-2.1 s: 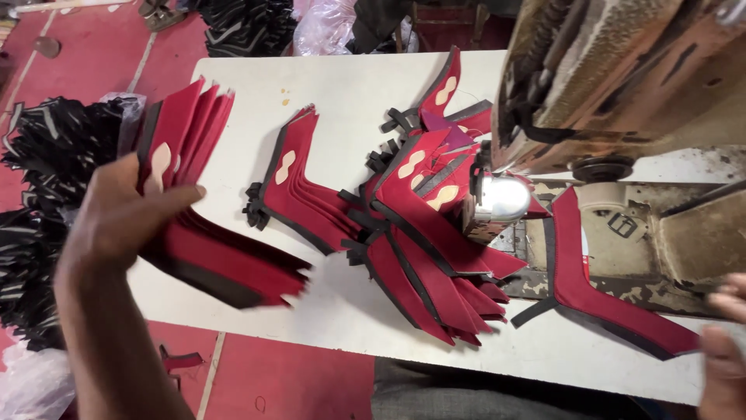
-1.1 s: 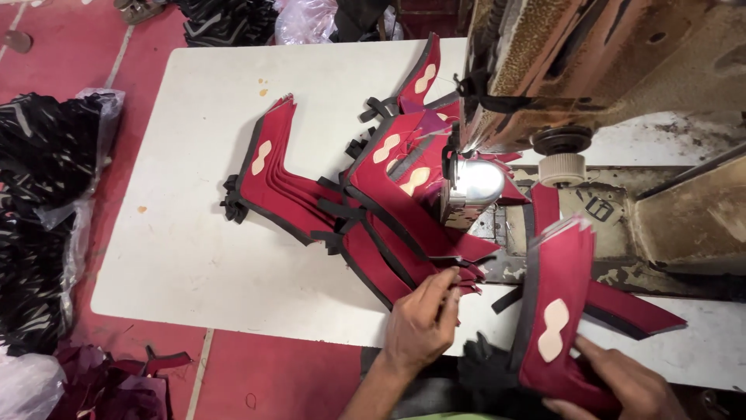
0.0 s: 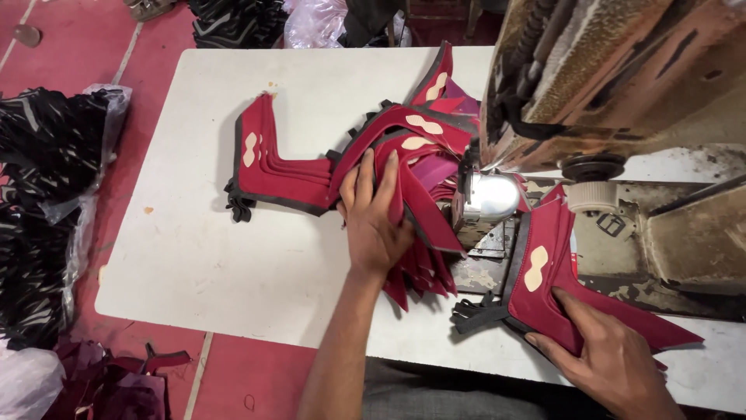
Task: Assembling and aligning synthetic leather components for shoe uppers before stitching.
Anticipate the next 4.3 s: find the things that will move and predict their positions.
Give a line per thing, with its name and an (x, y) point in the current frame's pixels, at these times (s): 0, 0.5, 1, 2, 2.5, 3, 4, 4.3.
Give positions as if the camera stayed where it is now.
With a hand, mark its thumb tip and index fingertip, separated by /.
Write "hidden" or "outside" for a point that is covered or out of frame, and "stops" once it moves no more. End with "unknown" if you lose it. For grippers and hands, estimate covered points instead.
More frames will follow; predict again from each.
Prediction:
stack of red shoe upper pieces: (545, 297) (544, 297) (504, 297) stops
loose pile of red shoe upper pieces: (408, 192) (400, 185) (339, 180) stops
red shoe upper piece with cream patch: hidden (528, 297) (547, 323) (452, 264) (422, 252) (410, 245) (475, 237) (444, 234)
left hand: (412, 208)/(395, 156) (395, 237)/(388, 193) (501, 305)/(480, 267) (447, 212)/(448, 171) (440, 206)/(455, 169) (419, 212)/(445, 172) (451, 214)/(441, 171) (438, 203)/(449, 163)
right hand: (535, 345)/(560, 295) (528, 344)/(547, 299) (567, 378)/(569, 340) (472, 273)/(462, 249) (438, 270)/(432, 259) (423, 262)/(418, 252) (523, 246)/(499, 222) (481, 262)/(463, 231)

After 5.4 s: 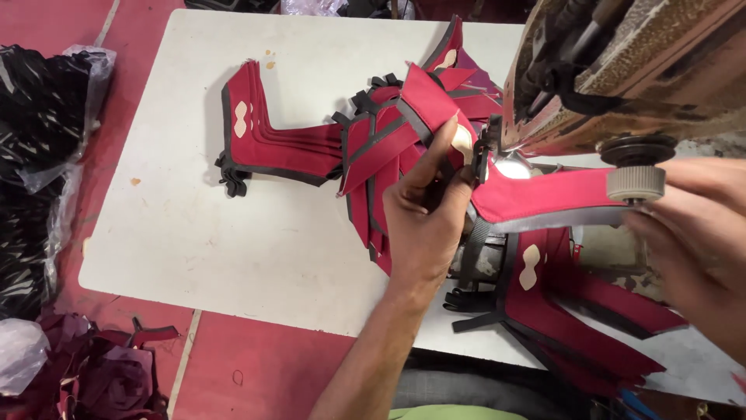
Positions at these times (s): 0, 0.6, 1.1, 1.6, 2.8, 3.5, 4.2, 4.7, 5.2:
red shoe upper piece with cream patch: (495, 192) (505, 191) (509, 176) (479, 184) (478, 183) (456, 117) (458, 113) (465, 114) (519, 166)
left hand: (468, 183)/(454, 126) (459, 139)/(448, 79) (462, 192)/(473, 183) (454, 198)/(462, 181) (466, 179)/(499, 137) (463, 182)/(451, 123) (465, 182)/(454, 121) (471, 174)/(457, 121) (479, 42)/(469, 124)

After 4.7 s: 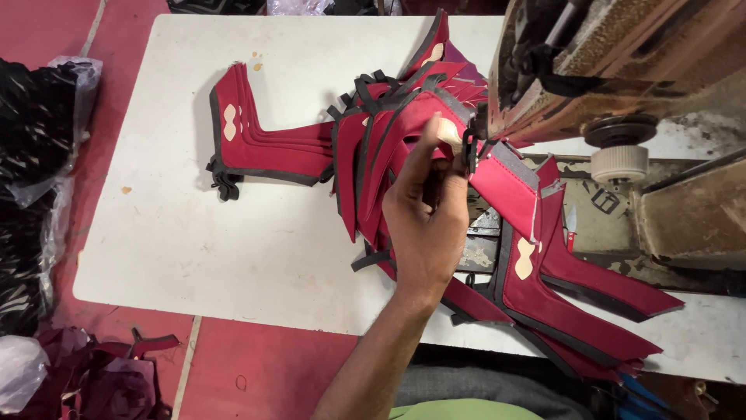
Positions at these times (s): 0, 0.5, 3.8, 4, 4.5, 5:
red shoe upper piece with cream patch: (449, 114) (505, 165) (390, 165) (381, 175) stops
red shoe upper piece with cream patch: hidden hidden hidden (538, 292) (609, 340) (458, 306)
left hand: (457, 174)/(440, 121) (456, 42)/(452, 124) (396, 146)/(387, 113) (481, 244)/(464, 203) (486, 300)/(473, 275) (447, 218)/(433, 199)

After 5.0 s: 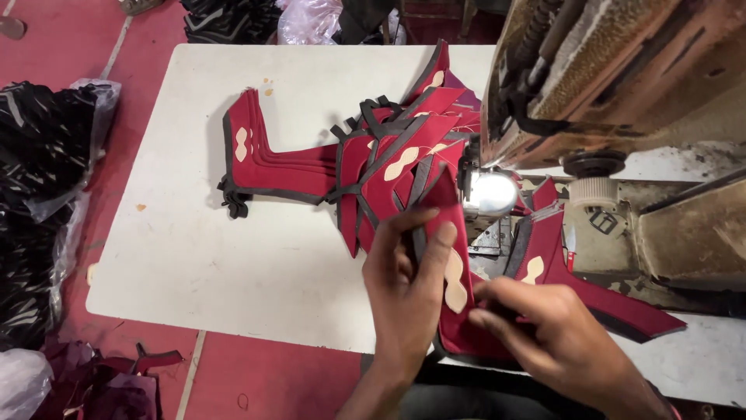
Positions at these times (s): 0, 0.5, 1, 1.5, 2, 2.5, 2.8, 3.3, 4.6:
red shoe upper piece with cream patch: (460, 321) (444, 270) (430, 261) (424, 256) (450, 254) (484, 243) (449, 239) (448, 226) (496, 205)
left hand: (447, 237)/(435, 218) (443, 212)/(444, 185) (449, 199)/(454, 171) (427, 223)/(449, 182) (439, 225)/(443, 184) (462, 218)/(447, 175) (440, 208)/(455, 159) (447, 194)/(446, 139) (459, 177)/(460, 168)
right hand: (480, 325)/(477, 310) (464, 272)/(449, 265) (447, 269)/(440, 257) (441, 266)/(437, 252) (490, 275)/(473, 241) (539, 248)/(504, 230) (490, 266)/(471, 234) (497, 246)/(466, 217) (544, 295)/(538, 263)

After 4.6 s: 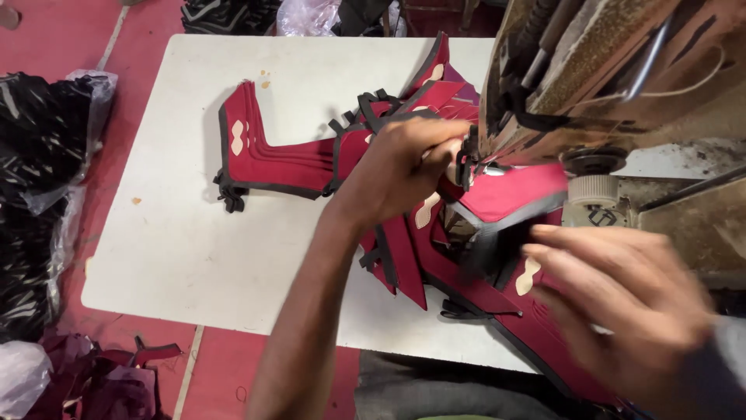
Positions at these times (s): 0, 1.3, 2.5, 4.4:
red shoe upper piece with cream patch: (487, 198) (444, 165) (430, 133) (548, 220)
left hand: (450, 169)/(451, 160) (455, 219)/(443, 200) (435, 192)/(426, 137) (433, 66)/(432, 135)
right hand: (536, 290)/(530, 258) (503, 257)/(492, 219) (483, 235)/(468, 220) (592, 168)/(611, 168)

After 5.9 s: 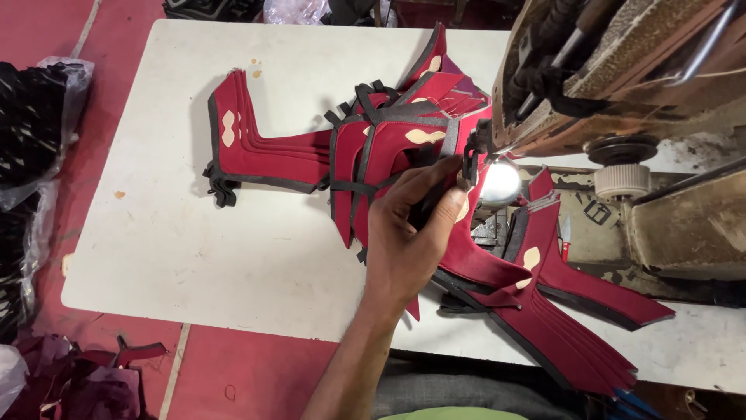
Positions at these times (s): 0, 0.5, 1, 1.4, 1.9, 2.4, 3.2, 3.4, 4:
red shoe upper piece with cream patch: (460, 245) (394, 183) (387, 184) (375, 184) (375, 184) (375, 184) hidden hidden hidden
red shoe upper piece with cream patch: hidden hidden hidden (532, 300) (496, 380) (467, 269) (419, 243) (410, 238) (446, 241)
left hand: (457, 197)/(463, 162) (404, 132)/(400, 116) (392, 161)/(386, 131) (491, 293)/(477, 276) (491, 332)/(457, 280) (450, 209)/(446, 165) (448, 186)/(465, 148) (444, 187)/(465, 144) (435, 211)/(440, 160)

